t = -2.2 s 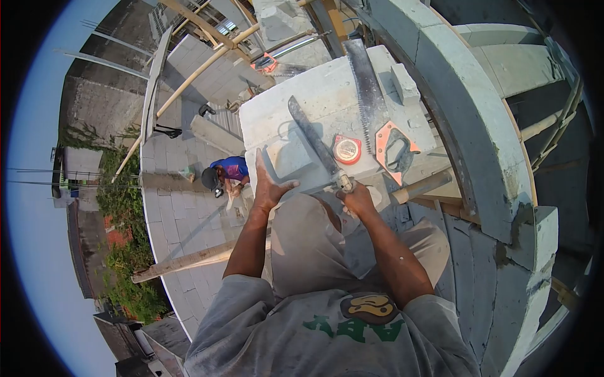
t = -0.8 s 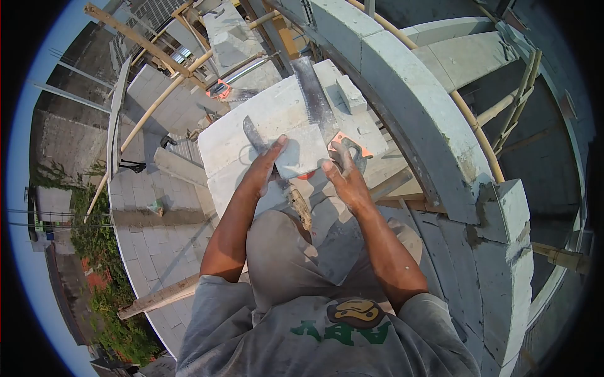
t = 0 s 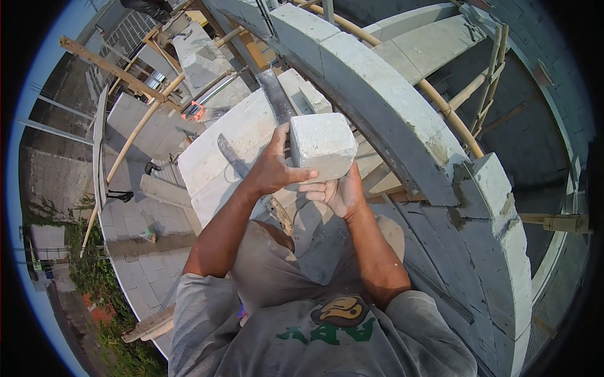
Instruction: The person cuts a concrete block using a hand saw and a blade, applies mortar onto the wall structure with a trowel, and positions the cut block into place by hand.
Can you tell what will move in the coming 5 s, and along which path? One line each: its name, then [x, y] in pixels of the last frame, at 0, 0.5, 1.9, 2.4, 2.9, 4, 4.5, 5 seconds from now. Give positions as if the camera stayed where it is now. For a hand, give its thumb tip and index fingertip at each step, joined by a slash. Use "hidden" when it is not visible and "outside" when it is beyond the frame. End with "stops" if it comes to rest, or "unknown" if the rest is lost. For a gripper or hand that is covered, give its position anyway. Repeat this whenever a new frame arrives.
small cut concrete block: [322, 146] [302, 136] [362, 52] [366, 51] [367, 51] [366, 49] stops
left hand: [315, 173]/[295, 124] [306, 166]/[275, 128] [310, 161]/[291, 132] [317, 167]/[298, 137] [325, 174]/[309, 142] [335, 194]/[322, 162] [338, 199]/[329, 166] [338, 201]/[330, 166]
right hand: [350, 149]/[311, 153] [315, 159]/[336, 137] [354, 50]/[374, 33] [378, 37]/[380, 31] [377, 37]/[380, 32] [377, 34]/[383, 43] stops

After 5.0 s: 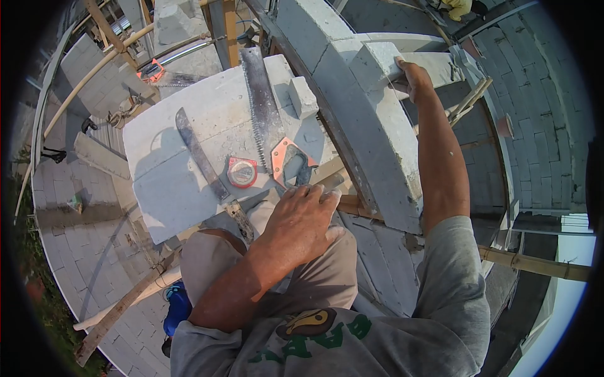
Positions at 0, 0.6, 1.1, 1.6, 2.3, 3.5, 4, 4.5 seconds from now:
right hand: [395, 58]/[394, 68] [395, 57]/[395, 67] [396, 59]/[395, 68] [399, 51]/[408, 63] [388, 56]/[397, 57] [393, 64]/[394, 56] [384, 48]/[395, 55] [392, 43]/[395, 52]

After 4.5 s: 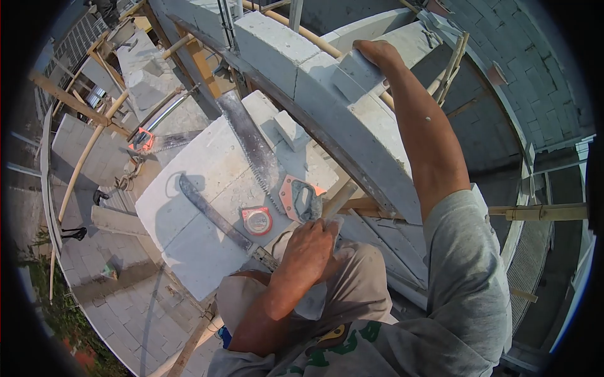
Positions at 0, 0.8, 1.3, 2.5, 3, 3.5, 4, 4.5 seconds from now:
small cut concrete block: [358, 75] [323, 195] [248, 233] [207, 242] stops
machete with wooden handle: [223, 223] [223, 223] [223, 223] [202, 214] [197, 224] [203, 218] [199, 219] [210, 217]
left hand: [351, 254]/[332, 225] [341, 267]/[271, 166] [255, 249]/[190, 206] [224, 252]/[190, 233] stops
right hand: [358, 47]/[365, 53] [341, 165]/[301, 153] [262, 256]/[266, 233] [230, 255]/[238, 237] [228, 253]/[232, 246] [235, 246]/[238, 236] [232, 249]/[236, 243] [238, 246]/[244, 240]

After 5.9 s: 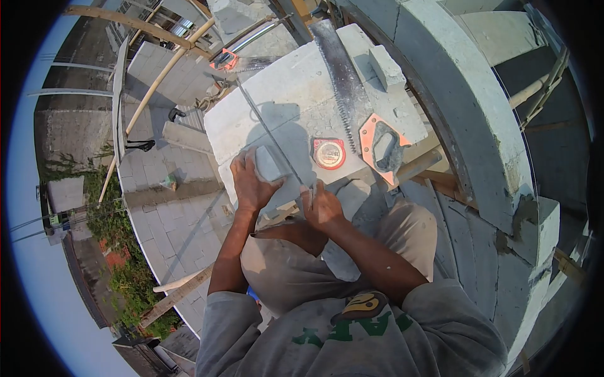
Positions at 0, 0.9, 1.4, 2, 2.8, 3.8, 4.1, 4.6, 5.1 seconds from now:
small cut concrete block: [270, 164] [268, 160] [259, 153] hidden hidden hidden hidden [265, 160] [269, 159]
machete with wooden handle: [277, 146] [300, 151] [296, 145] stops
white mortar bucket: hidden hidden [451, 367] [422, 361] [420, 353] [413, 341] stops
mortar trowel: hidden hidden [416, 364] [416, 364] [416, 364] [401, 344] [412, 334] [408, 349] [469, 242]
left hand: [281, 182]/[252, 151] [283, 175]/[256, 144] [281, 166]/[249, 141] [345, 182]/[330, 149] [351, 177]/[336, 144] [355, 173]/[337, 137] [349, 170]/[327, 134] [292, 165]/[253, 139] [285, 169]/[246, 145]
right hand: [302, 190]/[317, 188] [336, 201]/[347, 185] [460, 285]/[458, 284] [405, 357]/[404, 361] [405, 344]/[404, 345] [384, 356]/[385, 356] [397, 339]/[396, 338] [395, 355]/[390, 356] [451, 291]/[453, 286]

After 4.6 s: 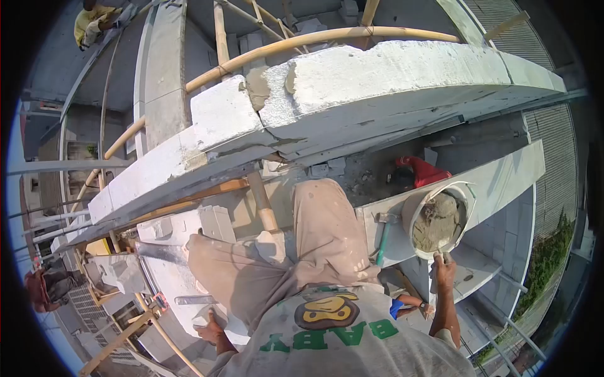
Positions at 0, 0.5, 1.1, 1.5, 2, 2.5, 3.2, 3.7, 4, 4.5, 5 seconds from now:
mortar trowel: [435, 236] [245, 218] [110, 199] [115, 204] [130, 203] [138, 222] [435, 240] [404, 217] [204, 213] [111, 165] [125, 184]
left hand: [211, 306]/[193, 319] [211, 311]/[193, 326] [213, 312]/[196, 326] [211, 312]/[194, 326] [211, 312]/[194, 326] [211, 313]/[194, 326] [208, 307]/[195, 323] [213, 311]/[194, 325] [213, 310]/[195, 324] [217, 315]/[196, 325] [216, 318]/[197, 325]
right hand: [436, 253]/[435, 260] [287, 247]/[287, 239] [150, 204]/[141, 191] [148, 199]/[138, 193] [167, 201]/[152, 194] [166, 224]/[169, 224] [416, 265]/[429, 256] [399, 276]/[407, 259] [221, 271]/[204, 252] [92, 172]/[103, 157] [115, 184]/[121, 171]

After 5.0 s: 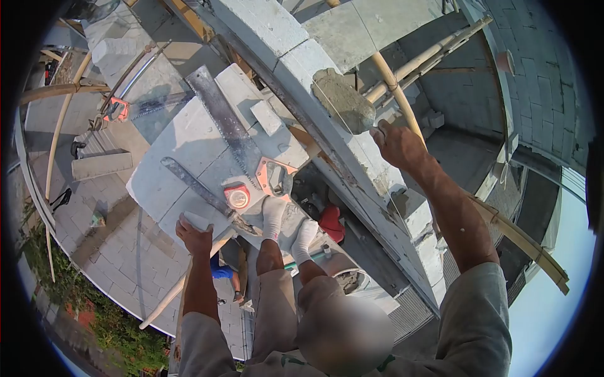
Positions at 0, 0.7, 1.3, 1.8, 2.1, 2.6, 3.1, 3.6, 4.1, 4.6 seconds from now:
small cut concrete block: [196, 219] [224, 266] [229, 265] [238, 265] [235, 265] [240, 260] [240, 259] [248, 244] [283, 258] [324, 260]
mortar trowel: [349, 107] [375, 131] [376, 115] [374, 128] [363, 106] [365, 129] [348, 98] [410, 138] [361, 298] [355, 287]
left hand: [211, 226]/[180, 215] [235, 276]/[206, 265] [238, 275]/[212, 266] [249, 276]/[220, 262] [244, 274]/[214, 260] [245, 271]/[222, 257] [250, 270]/[224, 253] [255, 255]/[230, 238] [284, 264]/[266, 242] [318, 252]/[316, 250]
right hand: [375, 133]/[381, 130] [398, 160]/[404, 154] [403, 149]/[406, 140] [401, 154]/[406, 145] [391, 134]/[396, 127] [398, 154]/[401, 143] [377, 126]/[381, 119] [425, 176]/[426, 173] [360, 316]/[365, 315] [351, 302]/[356, 299]

